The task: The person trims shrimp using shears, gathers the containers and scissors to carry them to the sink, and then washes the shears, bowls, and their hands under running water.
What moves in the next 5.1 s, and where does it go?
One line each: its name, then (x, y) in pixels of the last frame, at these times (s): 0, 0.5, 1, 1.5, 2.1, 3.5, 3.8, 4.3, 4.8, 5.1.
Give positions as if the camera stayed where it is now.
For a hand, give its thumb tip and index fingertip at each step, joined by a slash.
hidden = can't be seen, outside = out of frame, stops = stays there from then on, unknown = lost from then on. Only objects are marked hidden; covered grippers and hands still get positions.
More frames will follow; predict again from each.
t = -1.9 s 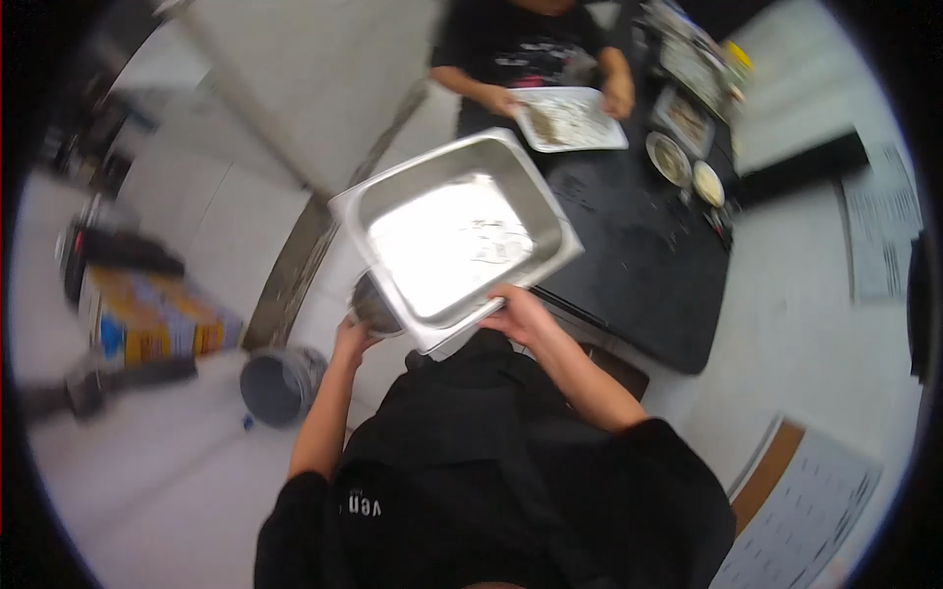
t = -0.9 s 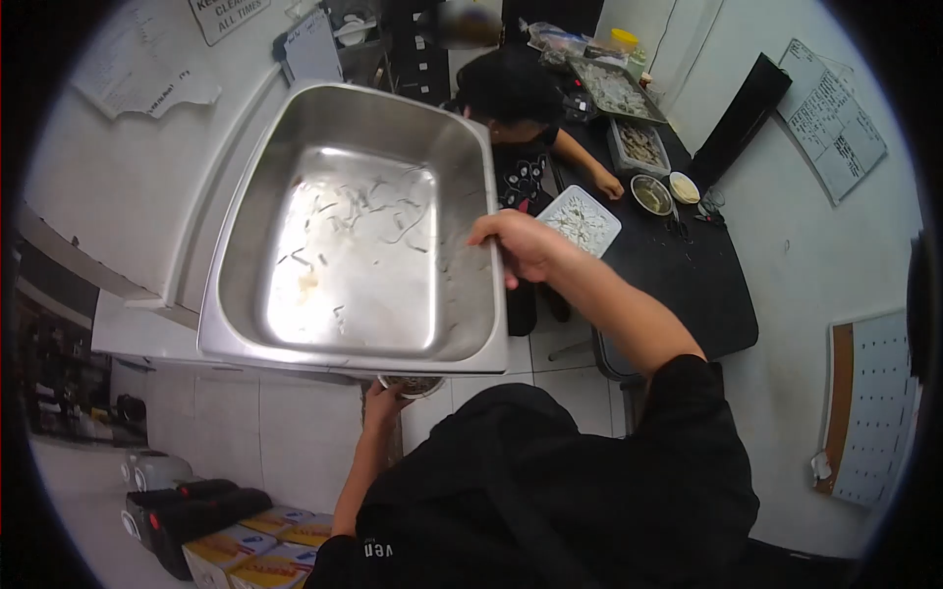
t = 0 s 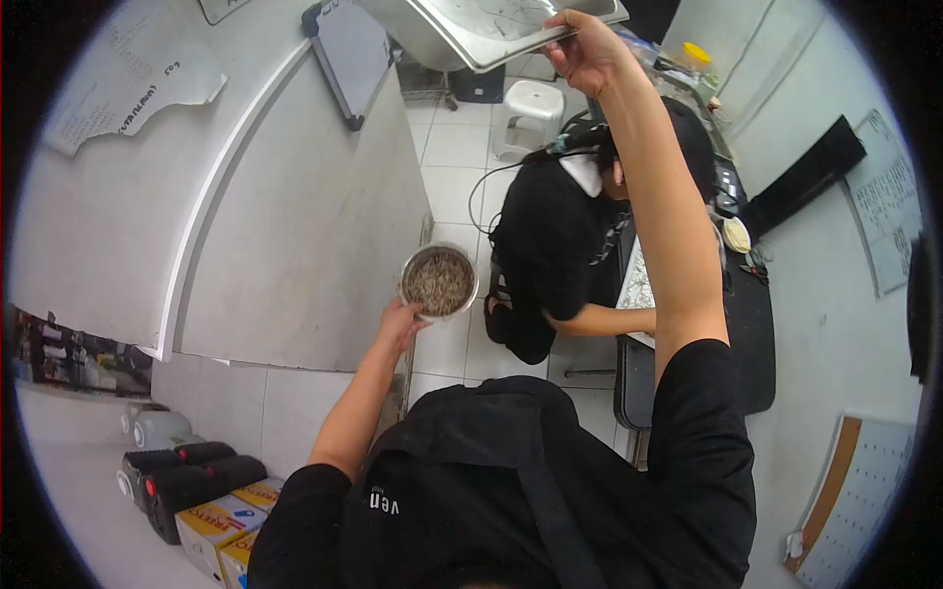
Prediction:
rectangular steel pan: (494, 22) (471, 12) outside outside (377, 4) (223, 50) (214, 67) (214, 76) (221, 81) (224, 87)
small round steel bowl: (439, 281) (448, 162) (464, 94) (439, 52) (358, 78) (253, 109) (248, 110) (248, 113) (237, 108) (230, 112)
left hand: (420, 305)/(419, 296) (433, 178)/(432, 176) (451, 105)/(451, 103) (438, 57)/(435, 58) (363, 81)/(357, 85) (262, 103)/(261, 109) (257, 102)/(255, 109) (256, 103)/(255, 111) (244, 99)/(242, 106) (237, 104)/(235, 111)
right hand: (547, 19)/(550, 30) (505, 28)/(499, 33) (512, 21)/(510, 23) (517, 10)/(517, 14) (403, 6)/(406, 9) (235, 47)/(236, 49) (226, 65)/(226, 67) (229, 69)/(230, 69) (229, 69)/(230, 69) (232, 75)/(234, 75)

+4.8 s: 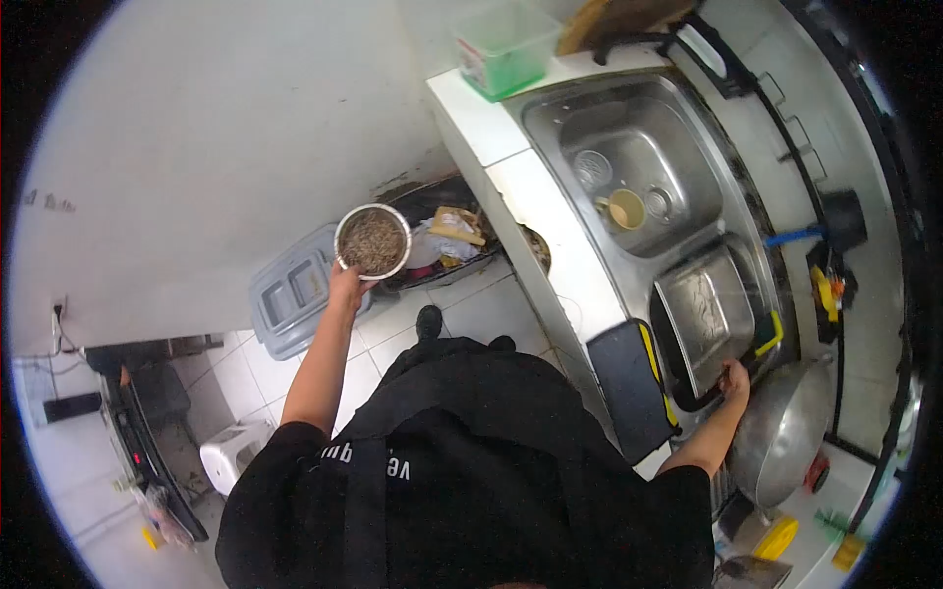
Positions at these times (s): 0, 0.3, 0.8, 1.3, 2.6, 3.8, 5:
small round steel bowl: (373, 241) (380, 222) (390, 223) (388, 234) (396, 176) (633, 244) (706, 328)
yellow and green sponge: (768, 334) (768, 334) (708, 323) (735, 318) hidden (847, 284) (847, 284)
left hand: (362, 267)/(353, 251) (367, 246)/(359, 230) (373, 244)/(372, 226) (371, 258)/(368, 240) (372, 209)/(367, 166) (607, 245)/(616, 230) (777, 259)/(775, 267)
right hand: (727, 363)/(723, 365) (716, 357)/(713, 360) (699, 331)/(714, 332) (736, 318)/(737, 329) (366, 195)/(369, 184) (836, 324)/(842, 327) (771, 288)/(765, 285)

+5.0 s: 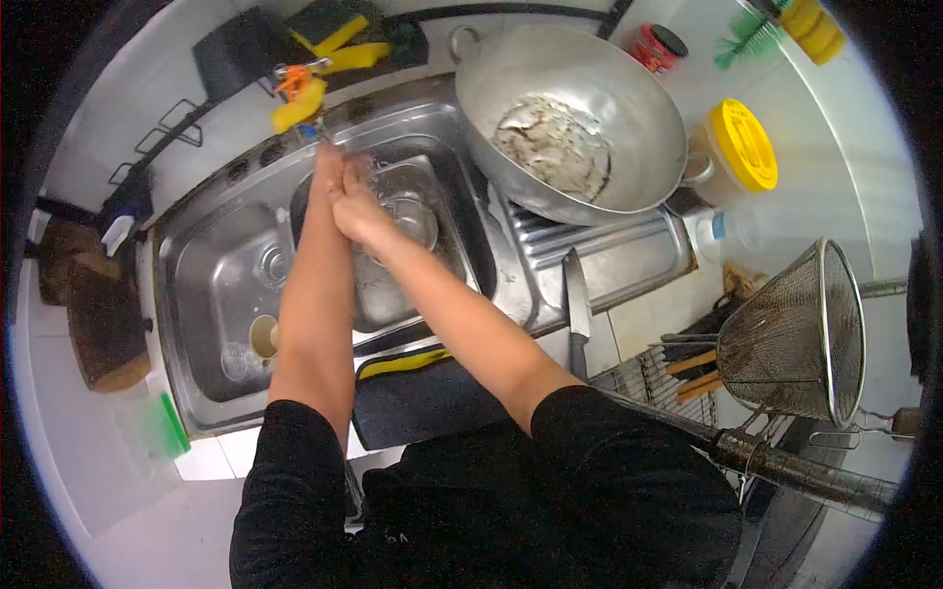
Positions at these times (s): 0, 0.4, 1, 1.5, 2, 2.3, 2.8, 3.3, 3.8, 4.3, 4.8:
left hand: (312, 138)/(332, 130) (342, 149)/(356, 147) (304, 138)/(328, 140) (296, 284)/(302, 286) (351, 549)/(332, 550) outside (579, 583)/(590, 581) outside/(596, 588) outside outside outside
right hand: (326, 174)/(334, 170) (346, 147)/(340, 154) (313, 206)/(313, 195) (290, 195)/(289, 181) (301, 412)/(300, 391) (280, 476)/(276, 458) (328, 587)/(314, 580) outside outside outside outside

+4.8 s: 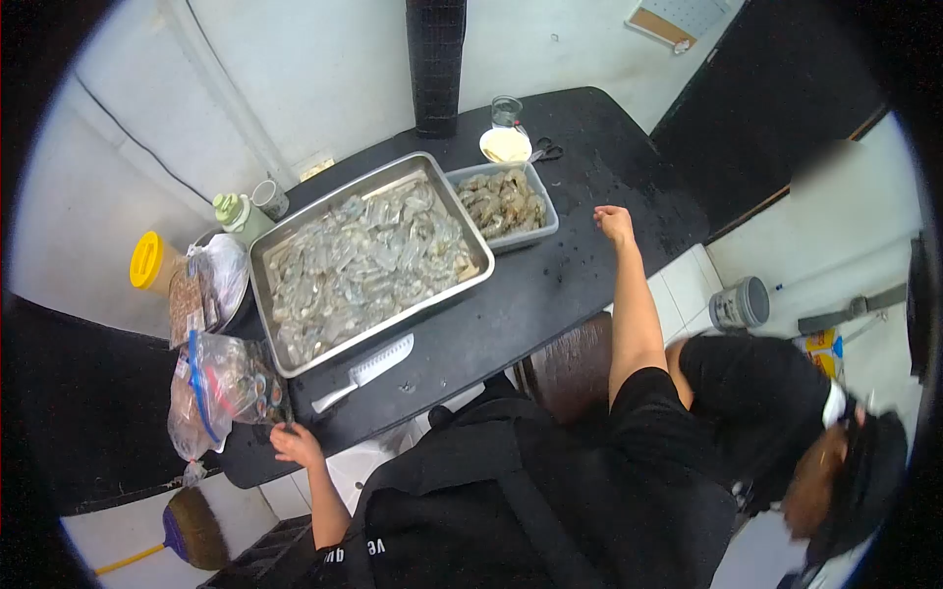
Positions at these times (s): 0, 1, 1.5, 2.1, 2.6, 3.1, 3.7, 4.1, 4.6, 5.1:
black shears with red pivot: hidden (521, 122) (542, 125) (563, 195) (428, 227) (349, 457) outside outside outside outside
black-handled scissors: (542, 152) (542, 152) (542, 152) (542, 152) (530, 158) (582, 246) (503, 176) (265, 568) outside outside
left hand: (294, 427)/(282, 426) (339, 397)/(318, 387) (358, 238)/(345, 219) (546, 218)/(549, 185) (439, 286)/(422, 255) (386, 468)/(357, 459) outside outside outside outside
right hand: (595, 213)/(594, 208) (520, 129)/(528, 127) (539, 126)/(541, 133) (584, 197)/(580, 198) (546, 161)/(533, 148) (564, 229)/(573, 221) (520, 164)/(523, 164) (268, 567)/(265, 561) outside outside

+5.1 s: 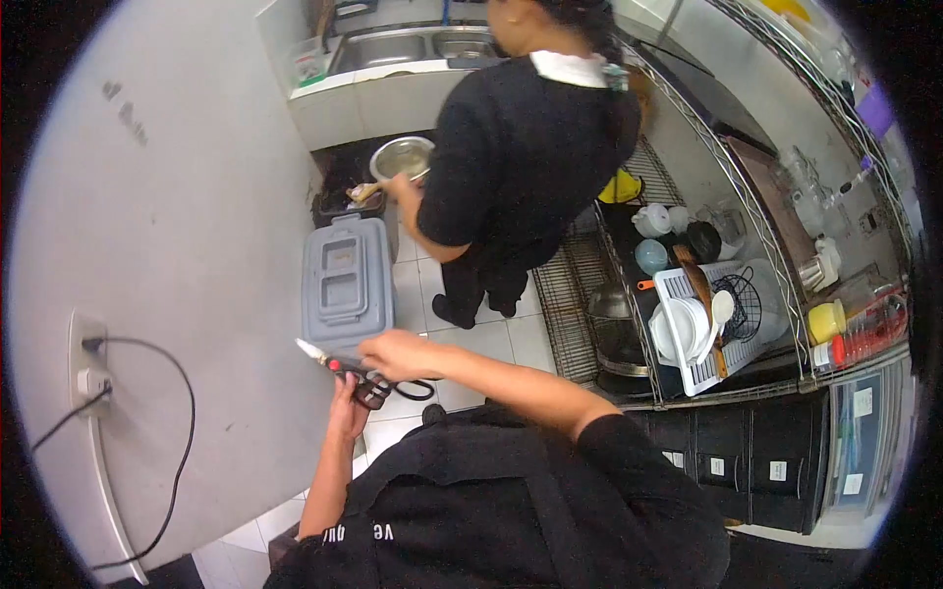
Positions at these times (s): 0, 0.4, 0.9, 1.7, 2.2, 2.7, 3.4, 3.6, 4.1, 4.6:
black shears with red pivot: (336, 365) (366, 357) (585, 236) (586, 190) (535, 93) (470, 60) (462, 63) stops
black-handled scissors: (386, 380) (452, 341) (612, 236) (601, 187) (558, 91) (488, 54) (479, 59) stops
dark-handled kitchen knife: hidden hidden hidden hidden (544, 64) (544, 64) (544, 64) (544, 64) (537, 53) (473, 41)
left hand: (350, 373)/(357, 362) (417, 361)/(417, 340) (607, 229)/(597, 230) (602, 174)/(599, 174) (555, 81)/(550, 84) (482, 44)/(478, 46) (482, 50)/(474, 45) (534, 53)/(525, 49) (531, 60)/(521, 51) (472, 52)/(459, 48)
right hand: (370, 366)/(366, 357) (464, 335)/(448, 326) (622, 222)/(614, 217) (618, 167)/(611, 167) (629, 147)/(621, 151) (622, 136)/(618, 141) (583, 101)/(586, 111) (584, 108)/(586, 115) (597, 104)/(597, 108) (542, 61)/(540, 65)

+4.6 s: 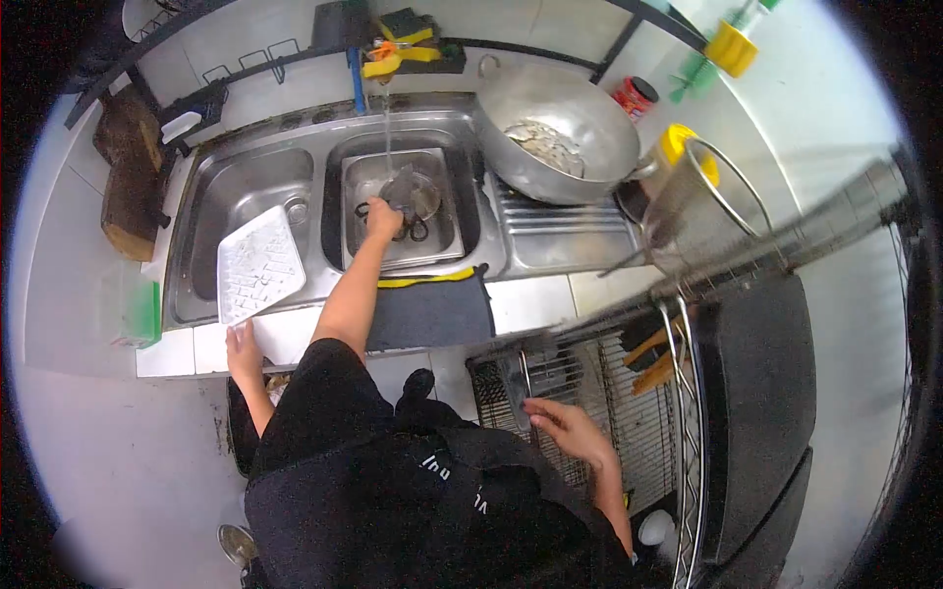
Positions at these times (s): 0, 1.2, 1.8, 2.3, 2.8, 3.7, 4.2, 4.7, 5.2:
dark-handled kitchen knife: (398, 193) (379, 201) (379, 201) (379, 201) (379, 201) (379, 201) hidden hidden hidden
left hand: (398, 212)/(373, 200) (380, 117)/(396, 120) (366, 99)/(388, 118) (382, 136)/(385, 137) (405, 164)/(396, 158) (431, 179)/(421, 168) (384, 122)/(395, 118) (392, 105)/(397, 116) (454, 172)/(450, 168)
right hand: (533, 420)/(528, 402) (383, 122)/(386, 128) (354, 142)/(368, 138) (381, 132)/(375, 141) (382, 106)/(374, 109) (429, 170)/(417, 181) (378, 136)/(373, 147) (397, 119)/(397, 121) (484, 262)/(489, 224)

